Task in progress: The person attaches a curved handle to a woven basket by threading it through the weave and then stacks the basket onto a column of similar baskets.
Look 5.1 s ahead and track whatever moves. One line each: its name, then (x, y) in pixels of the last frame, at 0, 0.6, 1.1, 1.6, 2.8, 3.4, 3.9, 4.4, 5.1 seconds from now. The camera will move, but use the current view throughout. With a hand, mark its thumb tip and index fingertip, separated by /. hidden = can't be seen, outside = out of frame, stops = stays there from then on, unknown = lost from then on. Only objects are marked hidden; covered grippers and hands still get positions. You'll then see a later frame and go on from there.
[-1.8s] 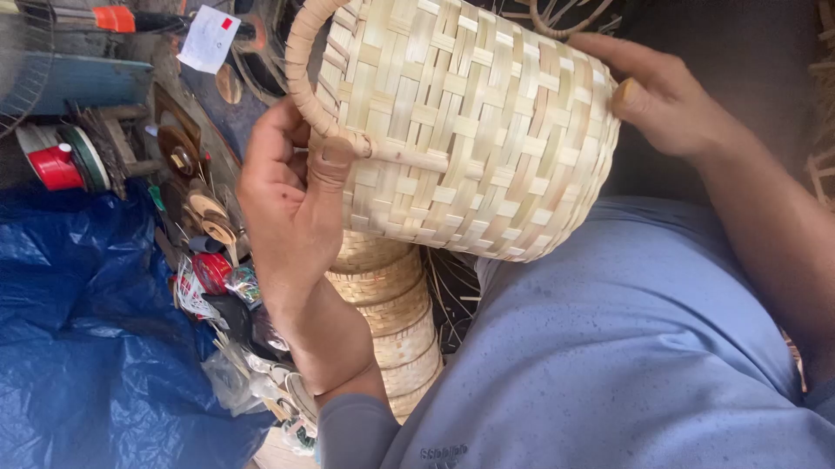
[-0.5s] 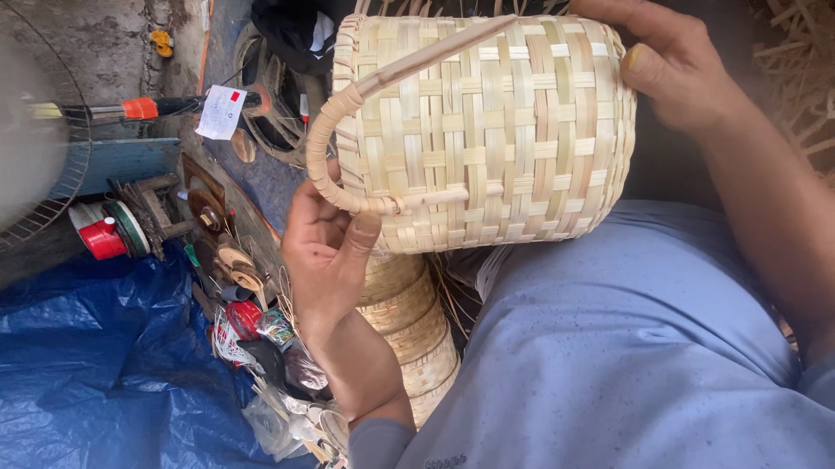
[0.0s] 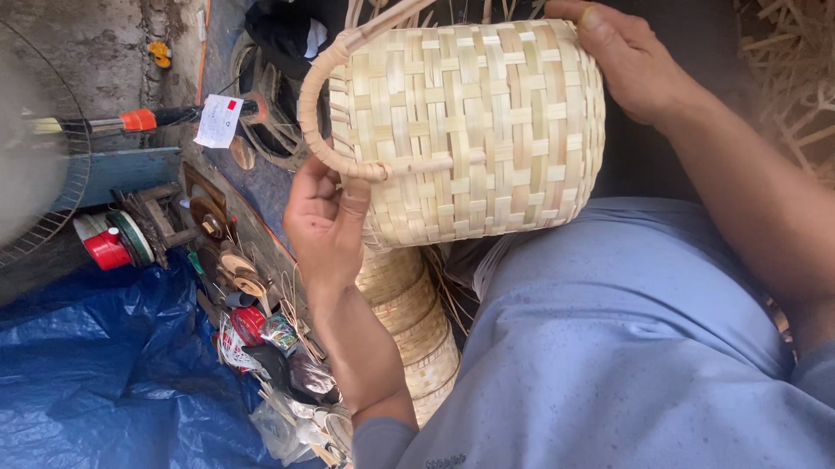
woven bamboo basket: (467, 133) (437, 142) (458, 191) (458, 186) (463, 166) (467, 165) (471, 161) (465, 162) (476, 160)
curved rattan handle: (309, 104) (272, 99) (401, 97) (399, 94) (410, 77) (416, 76) (419, 76) (421, 64) (447, 53)
left hand: (362, 180)/(339, 144) (308, 154)/(296, 125) (371, 145)/(370, 97) (365, 115)/(368, 86) (376, 100)/(377, 68) (380, 99)/(384, 66) (383, 101)/(385, 69) (379, 93)/(383, 63) (413, 77)/(414, 48)
right hand: (585, 16)/(552, 14) (584, 78)/(561, 70) (485, 163)/(396, 37) (469, 154)/(391, 70) (497, 157)/(507, 62) (502, 163)/(513, 64) (513, 165)/(527, 52) (527, 152)/(532, 55) (535, 147)/(546, 47)

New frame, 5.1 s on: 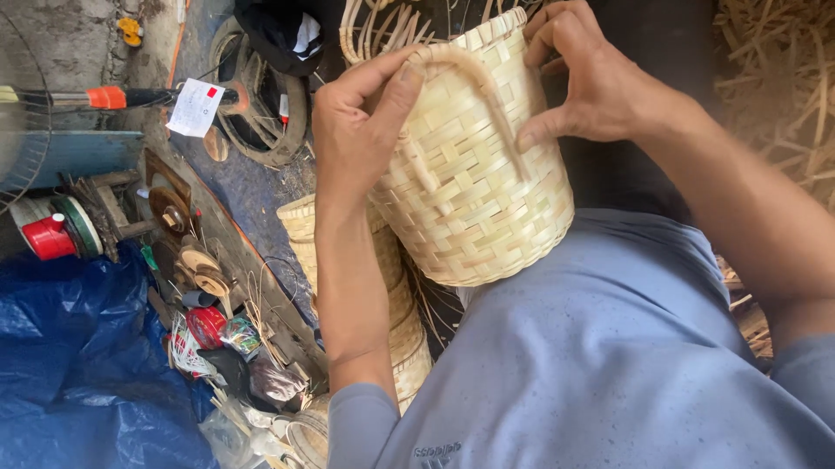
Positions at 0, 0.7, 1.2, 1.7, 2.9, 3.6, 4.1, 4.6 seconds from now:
woven bamboo basket: (470, 159) (477, 164) (473, 168) (487, 168) (513, 164) (508, 157) (509, 155) (501, 148)
curved rattan handle: (446, 56) (466, 57) (443, 58) (403, 86) (440, 81) (465, 54) (461, 56) (477, 49)
left hand: (415, 74)/(416, 48) (427, 83)/(422, 52) (382, 81)/(408, 69) (349, 105)/(381, 94) (394, 99)/(437, 75) (410, 60)/(423, 87) (412, 53)/(442, 72) (430, 47)/(431, 85)
right hand: (525, 150)/(536, 58) (516, 102)/(515, 112) (465, 97)/(492, 57) (430, 91)/(443, 63) (453, 90)/(470, 59) (486, 69)/(496, 41) (478, 62)/(492, 39) (502, 66)/(513, 39)

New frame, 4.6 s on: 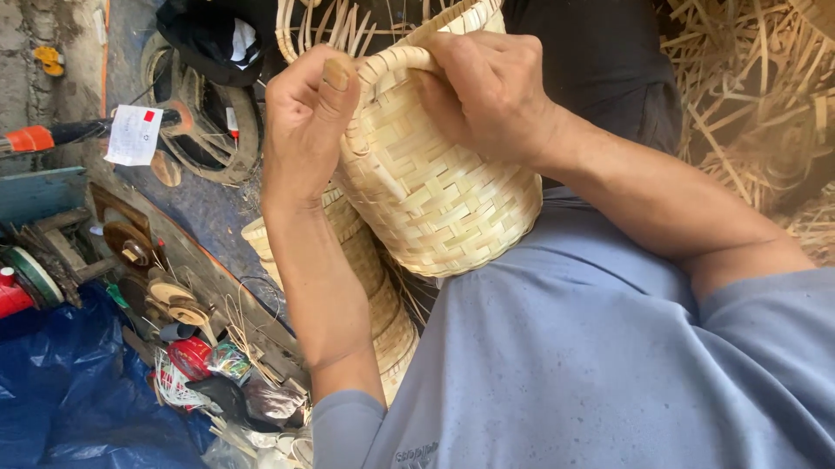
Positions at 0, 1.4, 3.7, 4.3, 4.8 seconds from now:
woven bamboo basket: (440, 154) (449, 118) (433, 128) (422, 143) (427, 140)
curved rattan handle: (398, 59) (376, 248) (395, 228) stops
left hand: (345, 66)/(360, 99) (357, 271)/(372, 213) (328, 270)/(332, 220) (364, 220)/(372, 181) (355, 221)/(370, 176)
right hand: (427, 70)/(431, 44) outside outside (436, 14)/(453, 35) unknown

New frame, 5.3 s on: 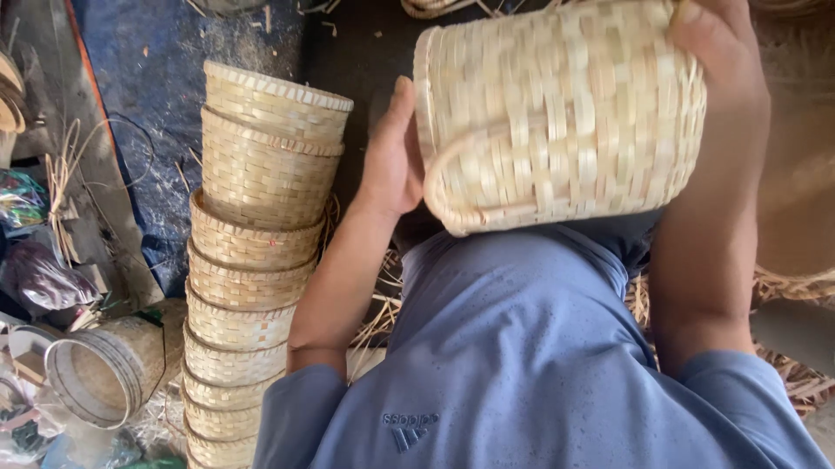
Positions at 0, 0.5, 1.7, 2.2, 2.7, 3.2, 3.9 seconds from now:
woven bamboo basket: (558, 115) (447, 99) (356, 105) (410, 105) (414, 106) (537, 207) (524, 199)
curved rattan handle: hidden hidden outside outside (637, 14) (644, 48) (579, 77)
left hand: (407, 91)/(450, 79) (309, 104)/(321, 89) (225, 119)/(224, 94) (260, 82)/(265, 66) (304, 94)/(296, 85) (521, 138)/(505, 116) (502, 164)/(500, 86)
right hand: (715, 9)/outside (588, 66)/(574, 7) (533, 57)/(534, 34) (520, 152)/(532, 66) (635, 68)/(658, 49) (672, 50)/(661, 26) (579, 98)/(564, 66)

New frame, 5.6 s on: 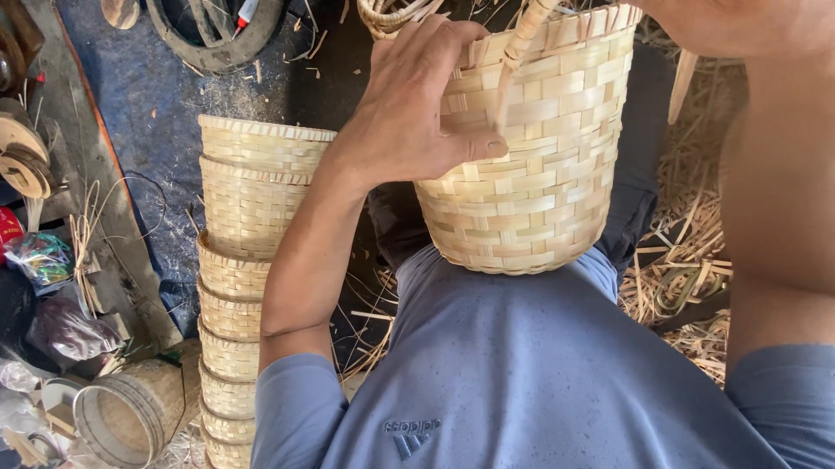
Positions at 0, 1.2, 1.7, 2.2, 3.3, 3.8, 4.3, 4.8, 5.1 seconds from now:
woven bamboo basket: (522, 141) (517, 148) (519, 146) (504, 136) (486, 140) (490, 143) (491, 136) stops
curved rattan handle: (535, 20) (526, 43) (537, 65) (533, 19) (483, 44) (502, 30) (493, 37) (479, 53) (474, 52)
left hand: (494, 154)/(475, 28) (497, 159)/(473, 45) (516, 153)/(499, 27) (482, 74)/(472, 18) (456, 39)/(465, 29) (446, 37)/(457, 32) (448, 42)/(461, 23) (455, 51)/(460, 36) (452, 45)/(456, 31)

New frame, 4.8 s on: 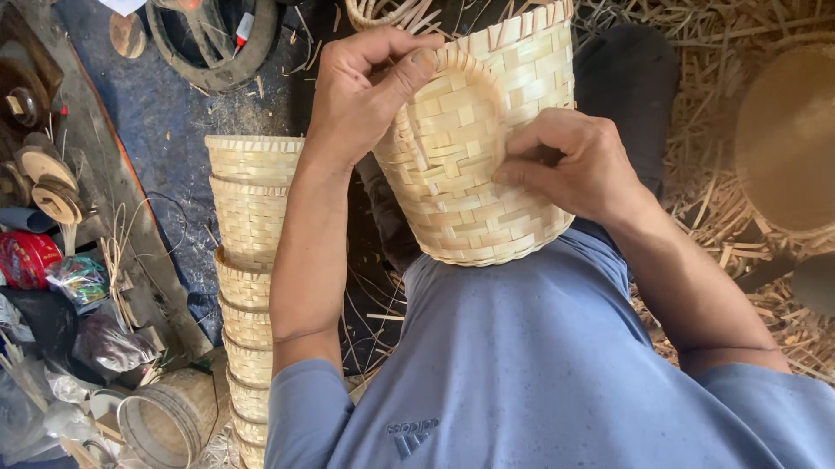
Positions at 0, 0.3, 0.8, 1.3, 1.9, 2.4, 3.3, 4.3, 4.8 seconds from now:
woven bamboo basket: (478, 141) (471, 139) (471, 142) (476, 144) (476, 140) (480, 128) (506, 138) (506, 141) (500, 135)
curved rattan handle: (457, 61) (452, 60) (455, 55) (466, 56) (458, 53) (465, 34) (505, 35) (455, 69) (471, 72)
left hand: (432, 62)/(437, 46) (429, 57)/(433, 42) (429, 51)/(432, 39) (433, 55)/(439, 39) (433, 50)/(438, 40) (442, 22)/(445, 27) (449, 39)/(456, 26) (400, 85)/(438, 68) (420, 83)/(438, 56)
right hand: (504, 173)/(514, 159) (503, 168)/(511, 155) (510, 158)/(517, 150) (530, 154)/(530, 139) (516, 157)/(528, 133) (517, 133)/(554, 73) (548, 88)/(576, 54) (471, 76)/(493, 50) (486, 85)/(509, 59)

